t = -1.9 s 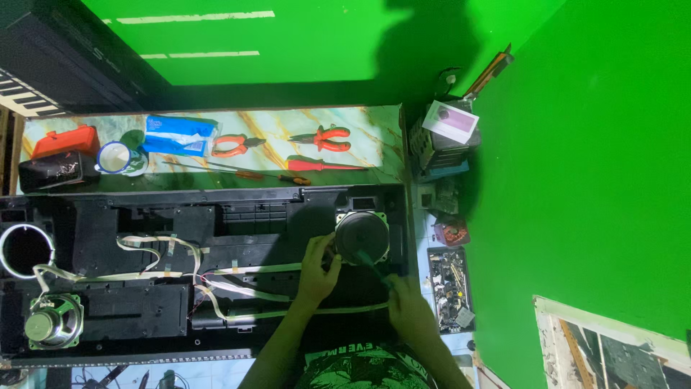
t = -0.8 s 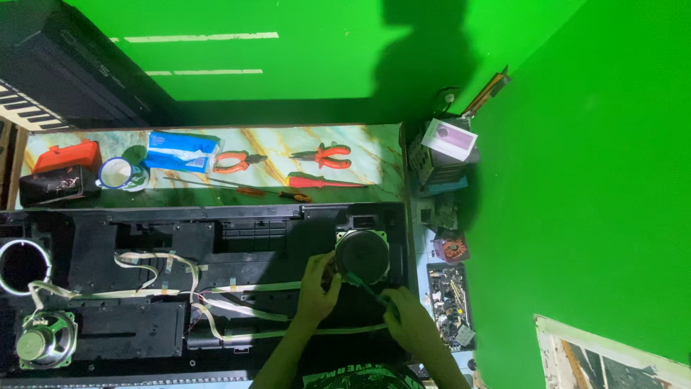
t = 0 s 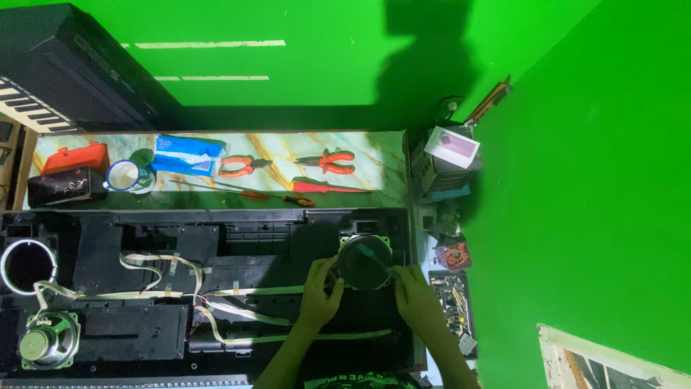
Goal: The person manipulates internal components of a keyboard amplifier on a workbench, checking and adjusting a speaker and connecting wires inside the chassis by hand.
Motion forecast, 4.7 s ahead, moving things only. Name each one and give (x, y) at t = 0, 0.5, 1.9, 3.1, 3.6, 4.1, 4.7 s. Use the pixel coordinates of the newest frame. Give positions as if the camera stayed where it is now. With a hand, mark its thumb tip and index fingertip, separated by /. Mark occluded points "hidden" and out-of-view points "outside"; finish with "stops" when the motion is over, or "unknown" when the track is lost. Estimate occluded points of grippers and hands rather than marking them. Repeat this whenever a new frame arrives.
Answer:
teal toothbrush: (382, 263) (367, 264) (379, 261) (367, 266) (368, 267) (368, 260) (367, 260)
left hand: (341, 280)/(337, 258) (341, 282)/(337, 259) (340, 281)/(337, 260) (335, 271)/(334, 258) stops
right hand: (397, 285)/(393, 272) (387, 284)/(380, 271) (395, 280)/(389, 266) (384, 285)/(377, 271) (384, 284)/(377, 271) (385, 277)/(379, 265) (382, 281)/(377, 265)

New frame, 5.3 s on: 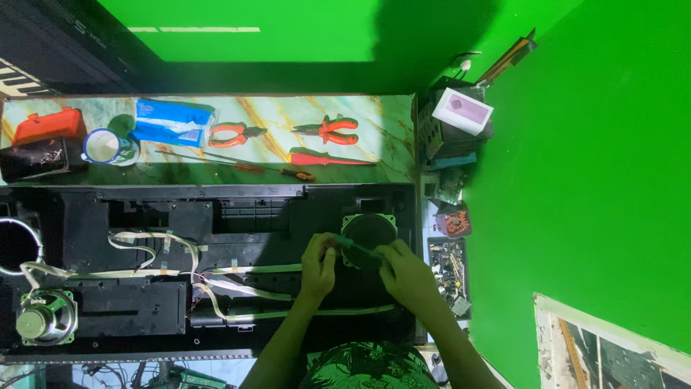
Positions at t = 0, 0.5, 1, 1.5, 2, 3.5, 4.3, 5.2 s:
teal toothbrush: (362, 249) (361, 261) (370, 268) (377, 268) (375, 258) (399, 236) (375, 233) (406, 223)
left hand: (331, 248)/(336, 237) (329, 248)/(334, 237) (332, 249)/(334, 239) (340, 252)/(337, 241) (340, 253)/(337, 241) (346, 234)/(347, 225) (345, 235)/(339, 222) (343, 236)/(338, 225)
right hand: (382, 266)/(378, 249) (381, 274)/(378, 258) (393, 283)/(388, 268) (400, 284)/(395, 267) (396, 272)/(392, 260) (417, 245)/(420, 240) (390, 245)/(394, 240) (421, 238)/(425, 232)

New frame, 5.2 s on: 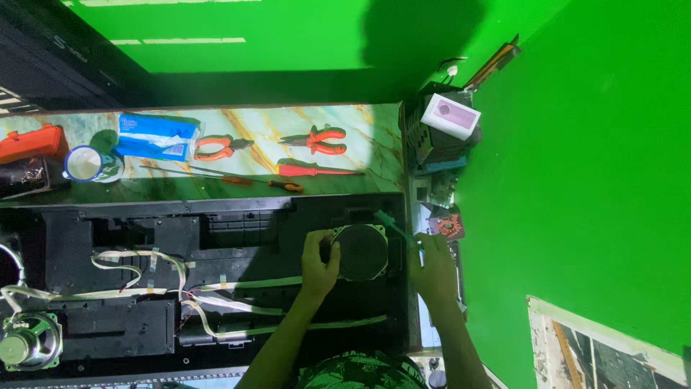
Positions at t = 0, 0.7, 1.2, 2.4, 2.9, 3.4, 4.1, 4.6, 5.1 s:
teal toothbrush: (397, 229) (369, 221) (377, 233) (392, 251) (393, 243) (395, 255) (396, 260) (391, 251) (368, 244)
left hand: (335, 244)/(330, 233) (336, 244)/(331, 234) (339, 247)/(336, 239) (353, 269)/(353, 263) (352, 268)/(352, 261) (353, 271)/(353, 263) (352, 273)/(353, 266) (348, 269)/(349, 260) (336, 253)/(337, 242)
right hand: (413, 243)/(416, 237) (385, 237)/(390, 232) (398, 251)/(402, 243) (410, 260)/(410, 252) (410, 258)/(412, 250) (412, 268)/(415, 259) (409, 273)/(413, 265) (406, 264)/(410, 260) (386, 252)/(391, 249)

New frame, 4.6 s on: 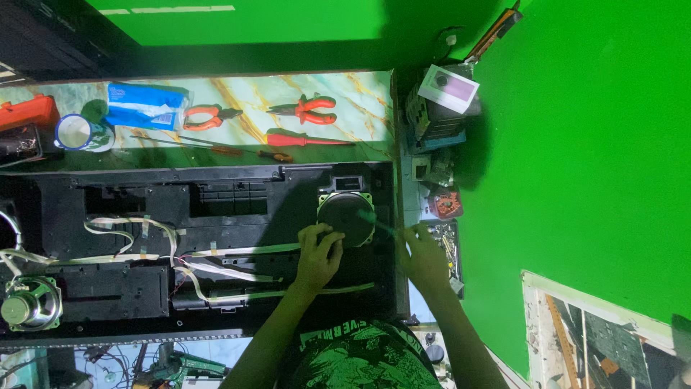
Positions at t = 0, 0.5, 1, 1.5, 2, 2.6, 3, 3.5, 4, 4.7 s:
teal toothbrush: (383, 226) (360, 218) (359, 218) (370, 216) (367, 214) (360, 218) (361, 216) (357, 222) (358, 225) (362, 247)
left hand: (340, 243)/(341, 234) (328, 227)/(328, 216) (323, 225)/(327, 213) (318, 223)/(324, 212) (319, 231)/(318, 214) (322, 235)/(318, 215) (323, 237)/(321, 216) stops
right hand: (398, 239)/(402, 235) (377, 226)/(382, 223) (376, 230)/(381, 228) (381, 225)/(386, 225) (378, 226)/(383, 224) (376, 235)/(370, 223) (382, 226)/(375, 217) (380, 229)/(375, 221) (381, 235)/(375, 227) (383, 256)/(375, 247)

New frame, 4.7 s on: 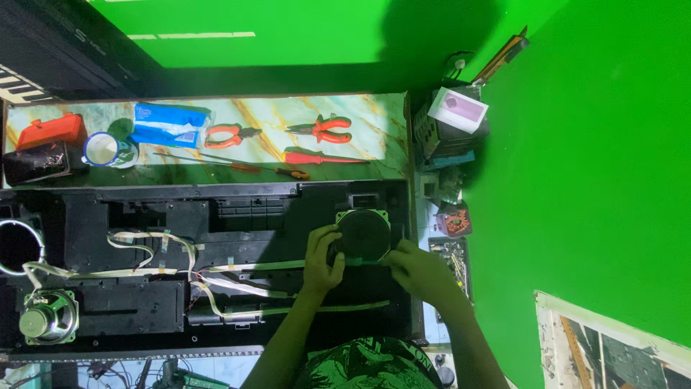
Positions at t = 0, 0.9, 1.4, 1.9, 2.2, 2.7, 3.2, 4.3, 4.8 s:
teal toothbrush: (375, 263) (390, 239) (388, 240) (388, 238) (374, 265) (375, 267) (377, 265) (387, 248) (387, 256)
right hand: (396, 272)/(388, 262) (408, 255)/(405, 246) (408, 257)/(404, 247) (405, 253)/(400, 244) (394, 276)/(387, 265) (396, 275)/(388, 266) (397, 275)/(392, 266) (410, 268)/(404, 255) (413, 276)/(402, 260)

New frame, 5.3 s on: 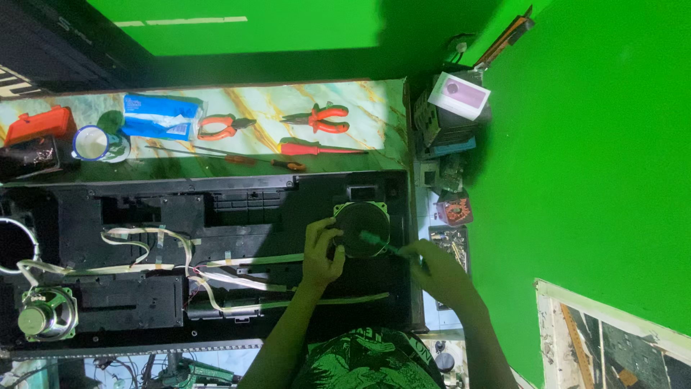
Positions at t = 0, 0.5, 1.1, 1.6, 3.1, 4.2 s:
teal toothbrush: (389, 247) (396, 255) (395, 209) (374, 215) (400, 244) (408, 257)
right hand: (414, 266)/(405, 254) (417, 264)/(417, 257) (418, 213)/(417, 208) (390, 216)/(388, 213) (418, 251)/(417, 244) (426, 262)/(425, 258)

